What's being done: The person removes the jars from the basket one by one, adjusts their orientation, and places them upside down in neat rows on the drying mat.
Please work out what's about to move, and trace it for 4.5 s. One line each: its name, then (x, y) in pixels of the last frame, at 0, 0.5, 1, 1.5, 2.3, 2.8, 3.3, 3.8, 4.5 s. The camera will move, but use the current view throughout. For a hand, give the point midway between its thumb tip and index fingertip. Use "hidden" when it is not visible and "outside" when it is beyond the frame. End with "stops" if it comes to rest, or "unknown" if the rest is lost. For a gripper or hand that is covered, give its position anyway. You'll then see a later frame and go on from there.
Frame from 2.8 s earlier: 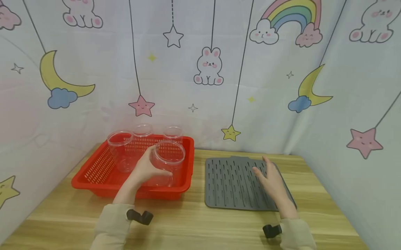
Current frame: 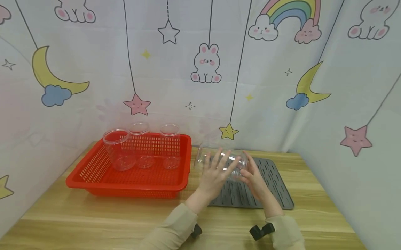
wide clear plastic jar: (222, 162) (227, 161) (237, 156) (236, 152) (233, 153) (238, 152) (245, 150) (253, 149) (259, 150)
left hand: (226, 164) (233, 167) (212, 146) (209, 149) (217, 152) (222, 151) (230, 147) (240, 144) (250, 147)
right hand: (237, 159) (241, 158) (252, 155) (251, 154) (247, 153) (253, 153) (271, 155) (283, 170) (282, 182)

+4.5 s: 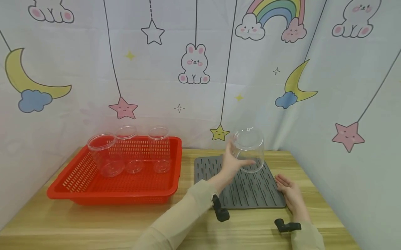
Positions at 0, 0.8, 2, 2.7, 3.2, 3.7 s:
wide clear plastic jar: (249, 150) (255, 157) (260, 160) stops
left hand: (240, 147) (247, 153) (252, 153) (251, 149) (242, 144) (201, 136)

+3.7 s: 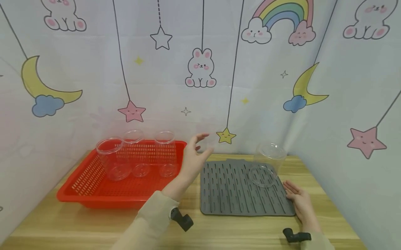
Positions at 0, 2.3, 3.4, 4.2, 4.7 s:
wide clear plastic jar: (114, 159) (114, 159) (110, 153) (113, 138) (133, 137)
left hand: (207, 140) (110, 152) (105, 144) (111, 129) (142, 132)
right hand: (281, 187) (281, 186) (282, 186) (285, 175) (285, 157)

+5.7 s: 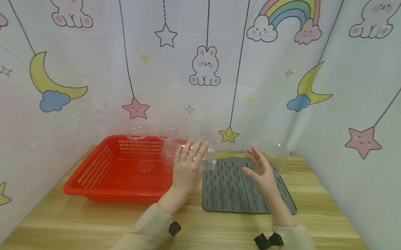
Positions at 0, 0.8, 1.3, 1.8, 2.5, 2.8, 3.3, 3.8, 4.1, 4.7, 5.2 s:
wide clear plastic jar: (189, 153) (206, 165) (215, 164) (226, 157) (225, 151) (218, 151) (212, 155) (211, 156) (211, 156) (205, 151) (211, 149)
left hand: (200, 151) (216, 164) (218, 166) (204, 150) (197, 148) (199, 147) (198, 148) (198, 148) (197, 148) (194, 146) (205, 146)
right hand: (243, 156) (224, 165) (229, 163) (240, 159) (241, 157) (233, 160) (226, 163) (225, 164) (227, 163) (236, 160) (257, 154)

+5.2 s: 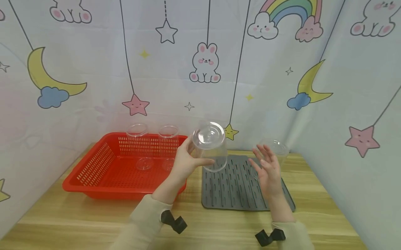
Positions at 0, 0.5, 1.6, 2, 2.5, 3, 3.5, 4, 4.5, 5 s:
wide clear plastic jar: (211, 147) (224, 145) (239, 151) (240, 154) stops
left hand: (205, 144) (218, 143) (233, 147) (234, 149) (235, 150) (235, 148) (236, 148) (236, 147) (236, 144) (227, 133)
right hand: (257, 152) (290, 152) (291, 179) (287, 182) stops

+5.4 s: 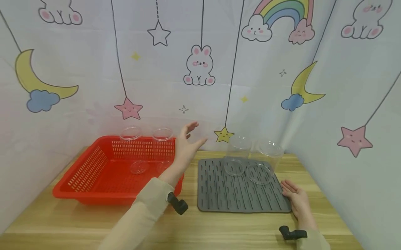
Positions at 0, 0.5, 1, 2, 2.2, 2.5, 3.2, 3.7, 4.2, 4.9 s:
slim clear plastic jar: (135, 151) (135, 151) (135, 151) (135, 151) (135, 151) (134, 149) (126, 139) (131, 134) (151, 141) (181, 160)
left hand: (199, 129) (149, 120) (125, 133) (131, 140) (131, 140) (129, 140) (124, 133) (137, 128) (163, 137) (197, 160)
right hand: (279, 185) (279, 184) (279, 184) (279, 184) (279, 184) (279, 184) (287, 171) (292, 156) (268, 152) (226, 163)

